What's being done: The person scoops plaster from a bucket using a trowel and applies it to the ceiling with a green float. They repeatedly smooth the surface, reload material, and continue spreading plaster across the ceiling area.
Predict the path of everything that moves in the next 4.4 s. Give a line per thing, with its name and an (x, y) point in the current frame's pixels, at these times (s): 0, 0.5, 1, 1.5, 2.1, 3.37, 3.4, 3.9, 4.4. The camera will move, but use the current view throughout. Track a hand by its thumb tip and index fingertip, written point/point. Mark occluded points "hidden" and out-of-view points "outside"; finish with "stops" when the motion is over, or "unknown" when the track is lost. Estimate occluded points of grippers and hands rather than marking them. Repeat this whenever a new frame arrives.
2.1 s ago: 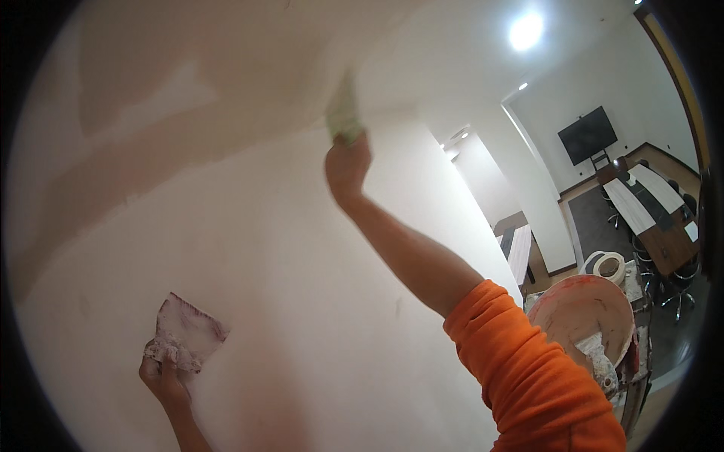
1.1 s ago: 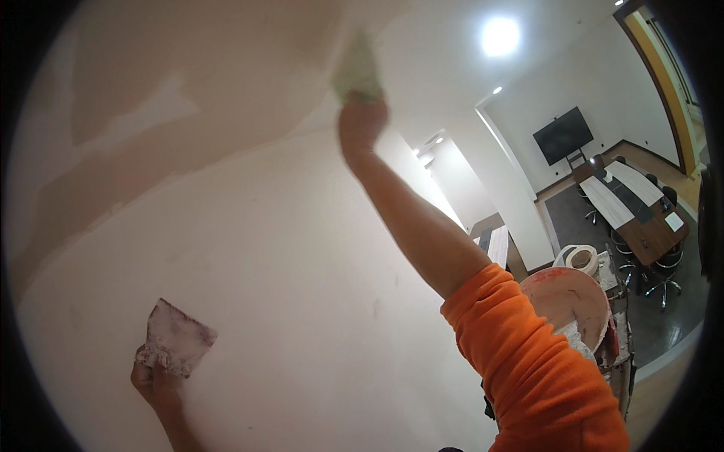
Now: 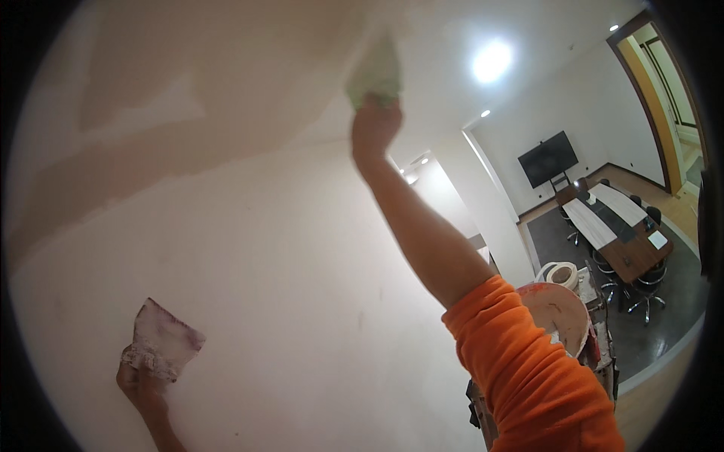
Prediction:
green plastic plaster float: (376, 75) (403, 56) (425, 50) (370, 46) (247, 135) (253, 170) (264, 167) (223, 199) (198, 274)
plaster-covered purple scraper: (164, 340) (167, 341) (167, 335) (169, 336) (166, 337) (163, 342) (165, 341) (161, 327) (154, 310)
left hand: (144, 359)/(143, 350) (148, 358)/(147, 344) (146, 353)/(146, 340) (146, 355)/(147, 343) (148, 359)/(147, 346) (143, 362)/(140, 349) (143, 358)/(141, 345) (140, 346)/(140, 333) (127, 332)/(128, 308)
right hand: (368, 91)/(374, 89) (396, 65)/(406, 61) (425, 54)/(427, 54) (368, 73)/(382, 47) (282, 159)/(267, 122) (240, 189)/(249, 183) (250, 182)/(258, 179) (218, 231)/(225, 215) (221, 269)/(191, 260)

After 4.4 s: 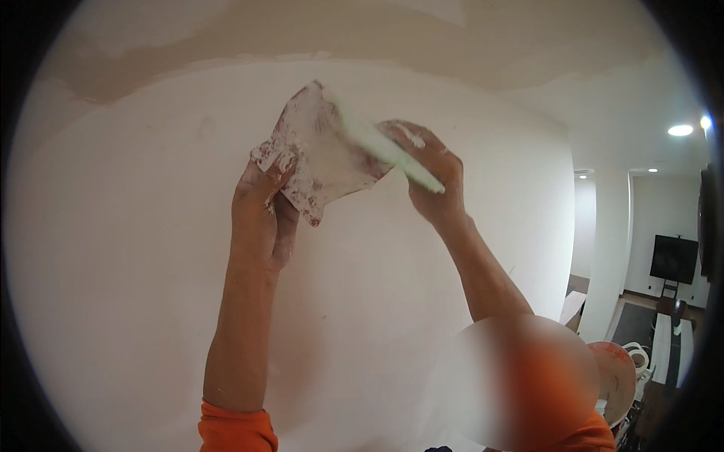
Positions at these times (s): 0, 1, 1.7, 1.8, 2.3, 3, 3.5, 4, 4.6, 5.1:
green plastic plaster float: (382, 145) (470, 73) (447, 48) (448, 77) (526, 60) (517, 44) (576, 52) (373, 13) (346, 190) (376, 184)
plaster-covered purple scraper: (321, 153) (256, 166) (243, 174) (245, 173) (251, 171) (253, 181) (251, 178) (244, 178) (267, 182) (269, 153)
left hand: (278, 159)/(289, 139) (230, 188)/(233, 182) (221, 192)/(224, 186) (219, 192)/(223, 185) (224, 191)/(228, 181) (225, 201)/(230, 188) (224, 197)/(228, 182) (217, 196)/(222, 187) (229, 196)/(244, 183) (243, 182)/(257, 153)
right hand: (406, 153)/(385, 129) (460, 63)/(455, 65) (440, 55)/(437, 58) (453, 77)/(446, 78) (536, 58)/(528, 52) (479, 53)/(494, 56) (548, 55)/(560, 59) (378, 67)/(399, 24) (358, 199)/(350, 176) (405, 210)/(394, 198)

